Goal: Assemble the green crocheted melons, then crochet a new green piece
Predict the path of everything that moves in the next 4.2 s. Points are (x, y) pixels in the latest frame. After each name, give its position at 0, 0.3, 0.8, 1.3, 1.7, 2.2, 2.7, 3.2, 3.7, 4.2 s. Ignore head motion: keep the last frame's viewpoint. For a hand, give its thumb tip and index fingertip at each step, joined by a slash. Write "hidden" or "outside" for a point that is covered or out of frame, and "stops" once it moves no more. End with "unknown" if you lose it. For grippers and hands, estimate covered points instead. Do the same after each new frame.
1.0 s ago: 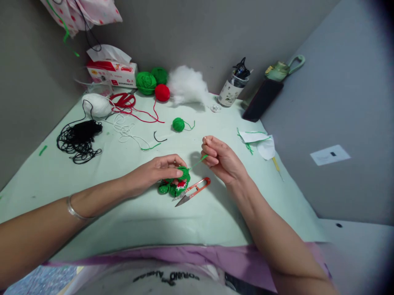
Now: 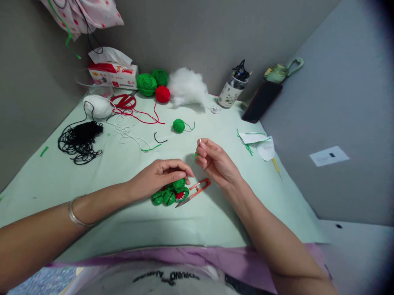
string of green crocheted melons: (172, 192) (166, 184) (165, 171) (168, 170) (171, 171) (172, 173) (172, 172) (170, 171) (180, 167) (178, 158)
orange thread snips: (194, 192) (194, 192) (192, 192) (202, 168) (185, 162) (184, 164) (190, 173) (191, 183) stops
metal yarn needle: (199, 142) (215, 147) (198, 152) stops
long green yarn tail: (196, 154) (186, 159) (174, 142) (174, 138) (178, 143) (180, 145) (178, 143) (175, 149) (148, 150) hidden
left hand: (190, 174)/(191, 177) (183, 168)/(188, 164) (177, 160)/(180, 142) (180, 165)/(182, 142) (181, 171)/(187, 149) (180, 174)/(189, 151) (182, 171)/(184, 145) (181, 161)/(182, 140) (166, 148)/(168, 133) (173, 161)/(174, 158)
right hand: (198, 143)/(202, 145) (210, 137)/(213, 140) (195, 196)/(188, 190) (198, 157)/(196, 169) (186, 164)/(191, 175) (184, 167)/(192, 179) (187, 183)/(191, 185) (174, 175)/(173, 153) (186, 155)/(181, 149) (193, 149)/(190, 141)

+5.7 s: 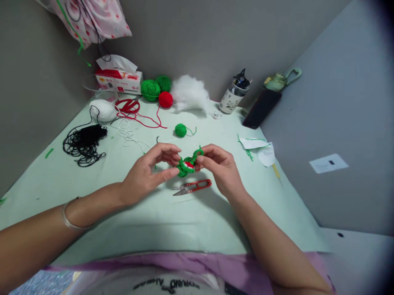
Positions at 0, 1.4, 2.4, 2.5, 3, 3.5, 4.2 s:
string of green crocheted melons: (187, 165) (195, 157) (162, 176) (163, 176) (163, 174) (165, 179) (168, 185)
orange thread snips: (193, 188) (193, 188) (190, 187) (192, 183) (197, 188) (199, 176) (198, 161)
left hand: (180, 170)/(180, 152) (183, 168)/(183, 160) (177, 157)/(173, 160) (177, 158)/(174, 160) (178, 156)/(174, 157) (180, 161)/(179, 163) (184, 168)/(183, 171)
right hand: (195, 157)/(197, 158) (213, 143)/(215, 144) (194, 192)/(189, 192) (196, 188)/(191, 191) (191, 175)/(191, 176) (199, 176)/(199, 176) (184, 169)/(189, 172)

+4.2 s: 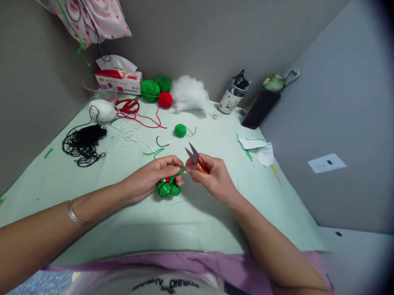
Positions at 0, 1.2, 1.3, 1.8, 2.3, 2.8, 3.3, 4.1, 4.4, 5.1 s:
string of green crocheted melons: (168, 184) (166, 175) (165, 173) (169, 181) (185, 153) (245, 81) (248, 93) (259, 101) (258, 103) (254, 105)
orange thread snips: (198, 161) (190, 161) (191, 163) (201, 188) stops
left hand: (184, 168)/(183, 170) (180, 162)/(176, 161) (179, 158)/(174, 158) (183, 163)/(180, 169) (186, 159)/(190, 144) (231, 89)/(241, 67) (238, 113)/(234, 88) (241, 129)/(235, 121) (245, 89)/(232, 114) (246, 99)/(225, 114)
right hand: (184, 168)/(189, 172) (192, 160)/(190, 169) (191, 162)/(190, 173) (187, 164)/(188, 168) (215, 136)/(217, 138) outside/(328, 16) (322, 18)/(311, 38) (332, 14)/(317, 38) outside/(315, 35) (311, 14)/(295, 43)

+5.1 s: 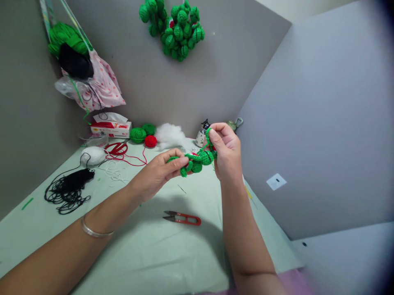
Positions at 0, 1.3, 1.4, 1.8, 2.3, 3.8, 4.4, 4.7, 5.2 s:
string of green crocheted melons: (197, 160) (190, 155) (190, 155) (192, 157) (185, 157) (183, 160) (180, 161) (184, 161) (188, 159)
left hand: (191, 158)/(185, 164) (192, 165)/(188, 146) (192, 169)/(188, 152) (182, 148)/(185, 154) (186, 156)/(177, 160) (186, 161)/(182, 161) (187, 163)/(183, 161) (188, 166)/(186, 150) (189, 166)/(187, 151)
right hand: (208, 128)/(209, 133) (198, 131)/(200, 137) (195, 132)/(197, 138) (198, 132)/(201, 137) (192, 134)/(195, 140) (187, 140)/(190, 144) (188, 139)/(191, 143) (188, 138)/(191, 143) (198, 134)/(203, 135)

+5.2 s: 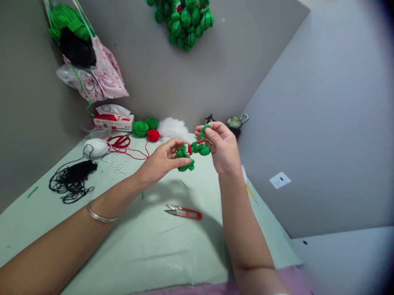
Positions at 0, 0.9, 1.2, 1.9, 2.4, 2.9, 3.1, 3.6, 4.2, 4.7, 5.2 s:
string of green crocheted melons: (192, 153) (195, 153) (195, 146) (168, 155) (167, 150) (179, 40) outside outside outside (167, 3) (167, 3)
left hand: (193, 160)/(191, 145) (195, 164)/(197, 152) (184, 144)/(184, 142) (176, 142)/(172, 143) (160, 127)/(159, 131) (137, 110)/(141, 117) (134, 107)/(138, 113) (125, 101)/(130, 109) (122, 101)/(126, 108) (107, 90)/(105, 93) (129, 106)/(132, 108)
right hand: (204, 127)/(208, 128) (207, 120)/(204, 130) (216, 118)/(213, 127) (168, 141)/(173, 144) (161, 131)/(164, 135) outside outside outside outside (167, 117)/(164, 122) (179, 161)/(175, 158)

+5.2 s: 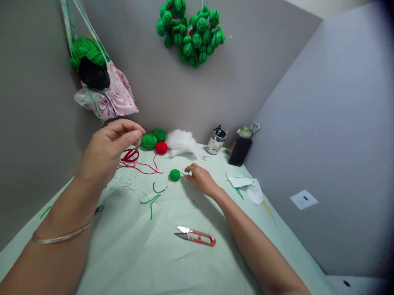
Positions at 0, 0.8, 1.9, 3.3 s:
thin green yarn scrap: (146, 202) hidden (178, 178) (159, 160)
left hand: (141, 131)/(144, 131) (155, 203)/(155, 204) (173, 185)/(176, 187) (156, 155)/(158, 158)
right hand: (188, 177)/(184, 174) (208, 191)/(205, 193) (187, 183)/(181, 178) (150, 122)/(147, 133)

